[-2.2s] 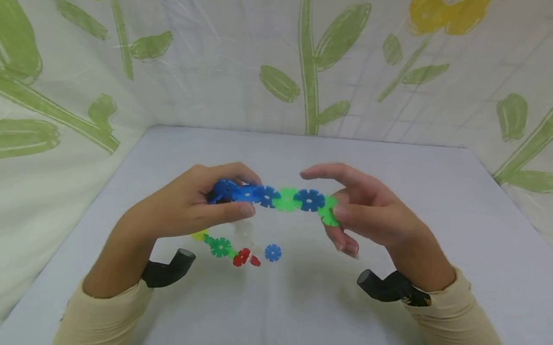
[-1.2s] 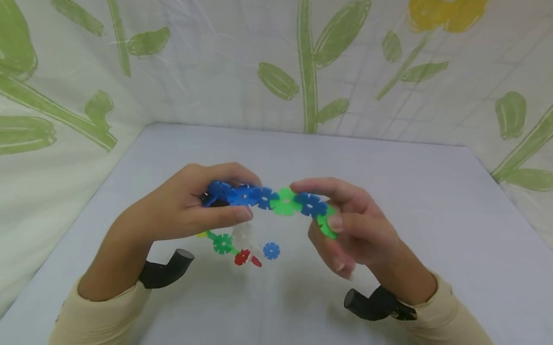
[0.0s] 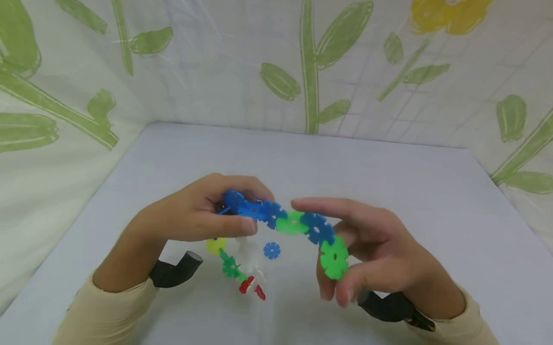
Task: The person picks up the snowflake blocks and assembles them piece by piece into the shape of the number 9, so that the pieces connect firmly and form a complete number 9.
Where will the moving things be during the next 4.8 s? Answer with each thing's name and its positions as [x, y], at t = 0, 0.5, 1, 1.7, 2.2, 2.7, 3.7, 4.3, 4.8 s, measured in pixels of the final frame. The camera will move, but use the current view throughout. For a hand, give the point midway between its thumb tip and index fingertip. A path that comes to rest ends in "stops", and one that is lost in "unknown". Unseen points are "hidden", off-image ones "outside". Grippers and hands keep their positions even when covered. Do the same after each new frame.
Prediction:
multicolored snowflake block assembly: [249, 214] [259, 236] [251, 217] [245, 213] [247, 219] [245, 217] [241, 216] [238, 211] [218, 179]
blue snowflake block: [317, 229] [330, 267] [316, 229] [314, 228] [316, 247] [318, 236] [309, 243] [307, 234] [288, 176]
light green snowflake block: hidden [345, 302] [330, 267] [328, 263] [328, 270] [330, 263] [316, 267] [314, 255] [301, 194]
blue snowflake block: [272, 250] [272, 250] [272, 250] [272, 250] [272, 250] [272, 250] [272, 250] [273, 251] [297, 208]
left hand: [260, 222] [272, 247] [262, 225] [257, 221] [257, 230] [257, 227] [252, 226] [249, 218] [231, 177]

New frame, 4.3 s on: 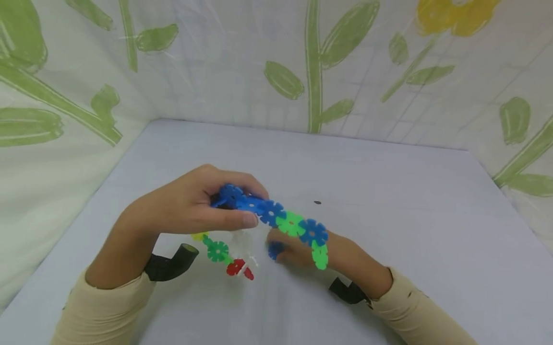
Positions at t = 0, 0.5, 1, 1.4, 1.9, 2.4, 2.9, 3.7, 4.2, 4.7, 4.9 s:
multicolored snowflake block assembly: [244, 209] [224, 176] [228, 178] [229, 179] [232, 181] [236, 185] [238, 186] [248, 193] [265, 235] [270, 245] [272, 244]
blue snowflake block: [313, 233] [294, 175] [298, 179] [297, 183] [300, 186] [306, 188] [306, 189] [302, 206] [297, 227] [303, 246] [302, 248]
light green snowflake block: [320, 254] [307, 193] [312, 199] [309, 204] [313, 209] [319, 211] [320, 212] [311, 231] [308, 240] [311, 257] [311, 256]
blue snowflake block: [276, 250] [302, 206] [338, 204] [336, 214] [336, 226] [340, 220] [339, 219] [310, 233] [314, 273] [314, 296] [314, 296]
left hand: [255, 215] [237, 175] [239, 176] [241, 179] [243, 182] [248, 188] [250, 188] [258, 197] [282, 204] [234, 230] [235, 231]
right hand: [269, 256] [298, 219] [321, 201] [318, 210] [312, 220] [312, 218] [309, 216] [298, 202] [287, 224] [297, 241] [292, 231]

